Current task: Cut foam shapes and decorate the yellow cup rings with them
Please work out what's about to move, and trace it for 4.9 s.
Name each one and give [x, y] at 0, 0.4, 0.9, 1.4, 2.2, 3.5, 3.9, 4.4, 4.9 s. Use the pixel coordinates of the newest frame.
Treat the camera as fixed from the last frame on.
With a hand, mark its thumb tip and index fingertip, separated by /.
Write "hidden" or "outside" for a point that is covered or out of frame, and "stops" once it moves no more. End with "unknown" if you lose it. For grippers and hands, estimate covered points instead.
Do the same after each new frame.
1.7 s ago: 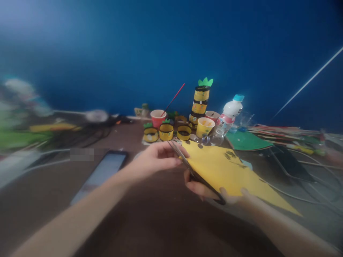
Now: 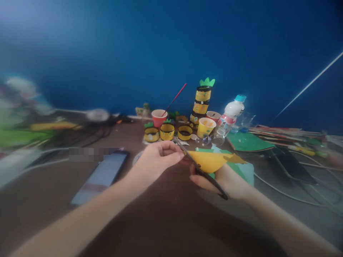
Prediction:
black-handled scissors: [198, 169] [197, 169] [198, 168] [200, 168] [202, 169] [207, 171] stops
right hand: [192, 177]/[196, 178] [189, 174]/[188, 168] [192, 175]/[196, 176] [195, 176]/[199, 176] [197, 178]/[199, 176] [202, 179]/[204, 177] [202, 179]/[205, 178] stops

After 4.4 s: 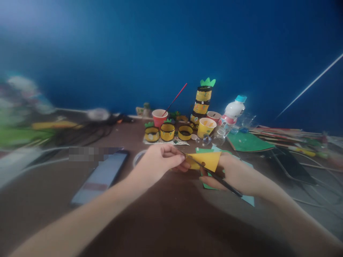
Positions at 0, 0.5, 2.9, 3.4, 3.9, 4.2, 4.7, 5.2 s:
black-handled scissors: [207, 170] [208, 170] hidden hidden [259, 114] [205, 147] [195, 162] [194, 162]
yellow foam sheet: [206, 161] [206, 161] [234, 177] stops
tiny yellow foam cutout: hidden hidden hidden hidden [192, 153] [185, 149] [185, 151] [186, 152]
left hand: [185, 157]/[185, 160] [185, 159]/[184, 161] [194, 168]/[199, 166] [192, 167]/[199, 166] [188, 150]/[188, 153] [183, 149]/[183, 151] [185, 154]/[185, 155] [186, 153]/[186, 155]

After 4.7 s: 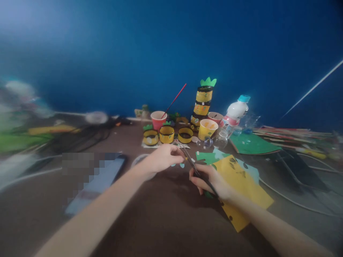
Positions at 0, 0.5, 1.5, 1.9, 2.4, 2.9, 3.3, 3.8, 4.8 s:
black-handled scissors: [195, 168] [194, 168] [194, 168] [194, 168] [194, 168] [195, 168] [199, 165] stops
tiny yellow foam cutout: [185, 158] [185, 158] [186, 159] [186, 158] [186, 158] [186, 156] [187, 158] [190, 167] [189, 176]
left hand: [185, 161]/[185, 161] [186, 159]/[185, 161] [185, 160]/[184, 162] [186, 159]/[184, 162] [187, 158]/[185, 161] [185, 158]/[186, 160] [185, 158]/[185, 161] [189, 167]/[189, 168] [189, 167]/[188, 170]
right hand: [190, 179]/[193, 181] [190, 179]/[193, 181] [189, 178]/[195, 182] [190, 178]/[195, 182] [189, 176]/[194, 179] [190, 177]/[195, 180] [191, 170]/[194, 174] [191, 170]/[194, 167] [191, 171]/[193, 170]

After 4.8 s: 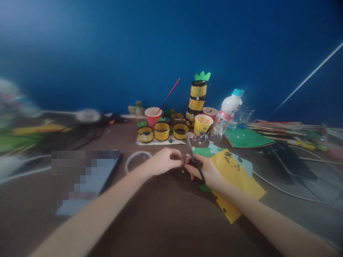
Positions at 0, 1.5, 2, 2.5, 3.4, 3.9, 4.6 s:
black-handled scissors: [194, 160] [198, 154] [196, 158] [196, 158] [195, 161] [193, 164] [192, 163]
tiny yellow foam cutout: [183, 171] hidden [187, 162] [187, 162] [185, 152] stops
left hand: [183, 162]/[182, 166] [183, 165]/[184, 166] [187, 162]/[186, 161] [185, 162]/[186, 165] [184, 154]/[184, 157] stops
right hand: [185, 166]/[188, 166] [190, 159]/[191, 161] [188, 164]/[190, 164] [188, 163]/[189, 165] [188, 165]/[190, 167] [187, 170]/[189, 170] [186, 170]/[189, 170]

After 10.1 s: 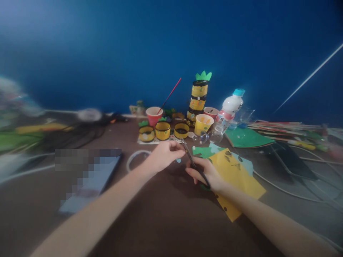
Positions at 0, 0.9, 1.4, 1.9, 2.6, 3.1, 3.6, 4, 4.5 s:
black-handled scissors: [193, 163] [193, 162] [193, 162] [194, 161] [196, 156] stops
tiny yellow foam cutout: [185, 151] [185, 150] [184, 150] [182, 150] [168, 157] [168, 157] [170, 158] hidden hidden
left hand: [186, 152]/[186, 155] [184, 151]/[185, 153] [184, 151]/[185, 153] [179, 150]/[180, 151] [167, 158]/[168, 161] [167, 157]/[168, 160] [169, 158]/[169, 161] stops
right hand: [185, 169]/[190, 172] [186, 169]/[190, 172] [185, 169]/[190, 172] [186, 168]/[190, 171] [191, 160]/[189, 164] stops

